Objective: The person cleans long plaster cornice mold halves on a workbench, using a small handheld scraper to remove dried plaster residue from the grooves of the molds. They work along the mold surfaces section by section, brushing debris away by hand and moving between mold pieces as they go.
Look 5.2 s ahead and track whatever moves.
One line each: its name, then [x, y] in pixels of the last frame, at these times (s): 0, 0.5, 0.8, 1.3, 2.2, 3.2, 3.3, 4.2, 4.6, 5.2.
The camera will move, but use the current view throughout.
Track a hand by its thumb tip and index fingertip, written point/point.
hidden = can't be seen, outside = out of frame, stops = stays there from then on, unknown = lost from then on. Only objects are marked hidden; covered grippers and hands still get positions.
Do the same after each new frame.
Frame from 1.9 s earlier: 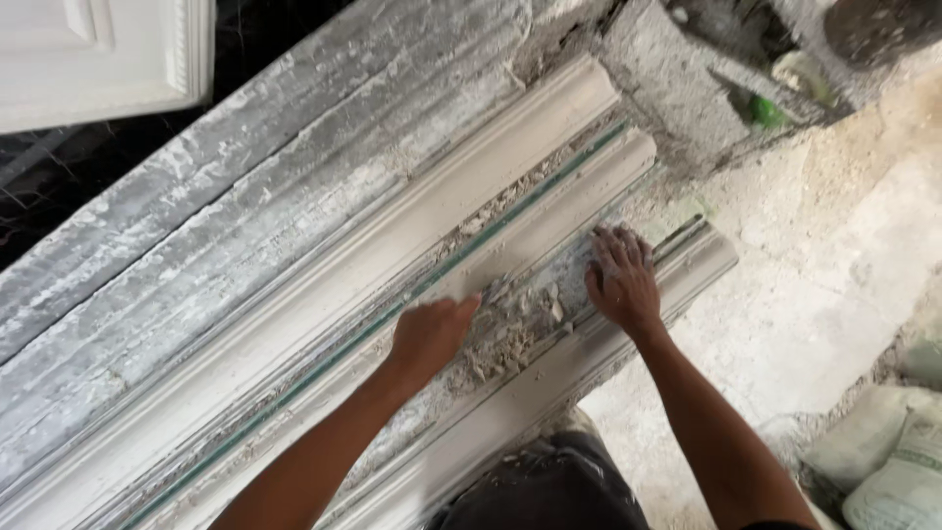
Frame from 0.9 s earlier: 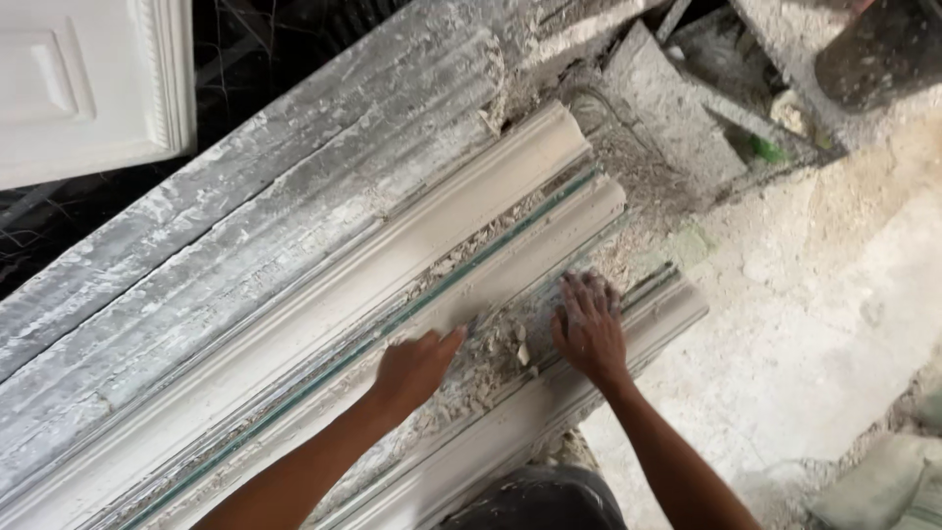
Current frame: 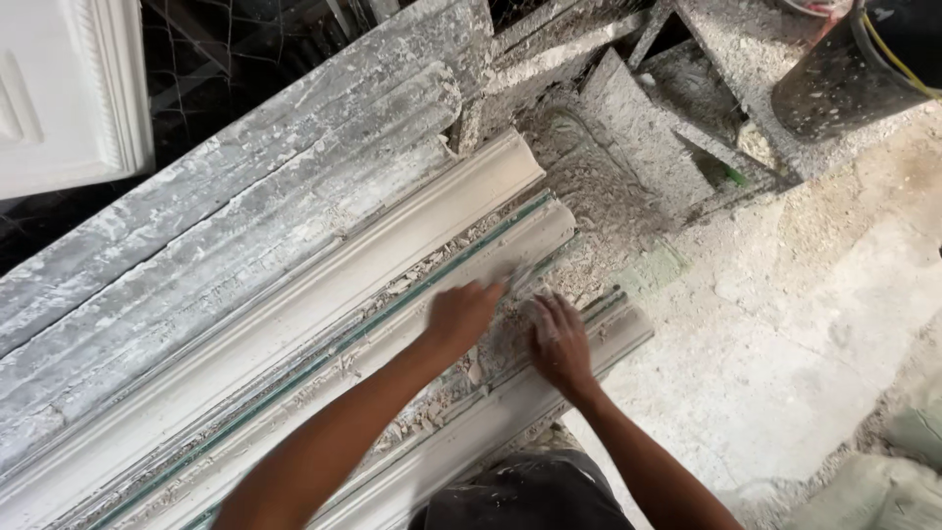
small metal scraper: [508, 280] [498, 289] [509, 278] [499, 310] [530, 282] outside outside outside outside outside
left hand: [494, 295]/[504, 282] [490, 307]/[484, 312] [491, 294]/[509, 273] [467, 338]/[493, 310] [508, 308]/[519, 280] outside outside outside outside outside
right hand: [530, 323]/[533, 297] [556, 295]/[567, 261] [558, 295]/[568, 260] [557, 296]/[568, 261] [570, 269]/[578, 255] [351, 403]/[351, 385] [284, 488]/[289, 470] outside outside outside

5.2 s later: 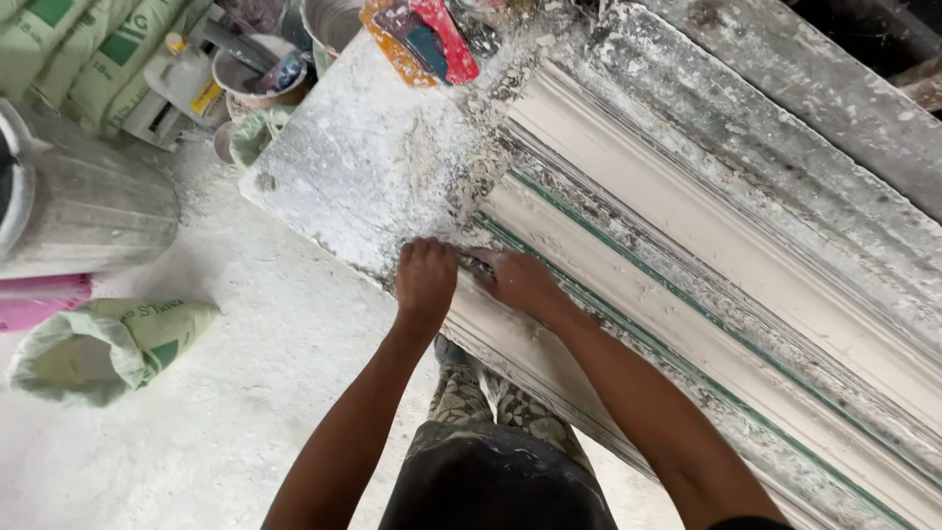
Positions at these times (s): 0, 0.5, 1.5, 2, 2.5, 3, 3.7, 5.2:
small metal scraper: [474, 264] [555, 328] [796, 494] [752, 460] [828, 515] outside outside outside
left hand: [442, 265]/[440, 250] [558, 340]/[556, 326] [786, 476]/[784, 475] [735, 448]/[756, 447] [804, 495]/[815, 492] outside outside [837, 524]/outside
right hand: [480, 277]/[474, 252] [597, 415]/[615, 387] [694, 497]/outside outside outside outside outside outside

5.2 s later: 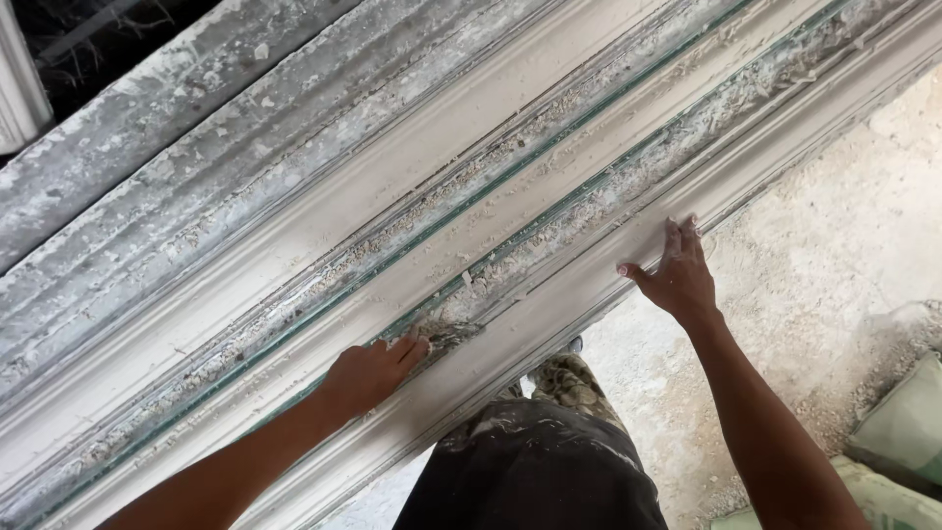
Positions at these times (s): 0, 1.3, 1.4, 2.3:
small metal scraper: [439, 336] [584, 207] [573, 224] [538, 258]
left hand: [394, 366]/[432, 337] [557, 235]/[554, 233] [559, 240]/[556, 240] [505, 280]/[530, 255]

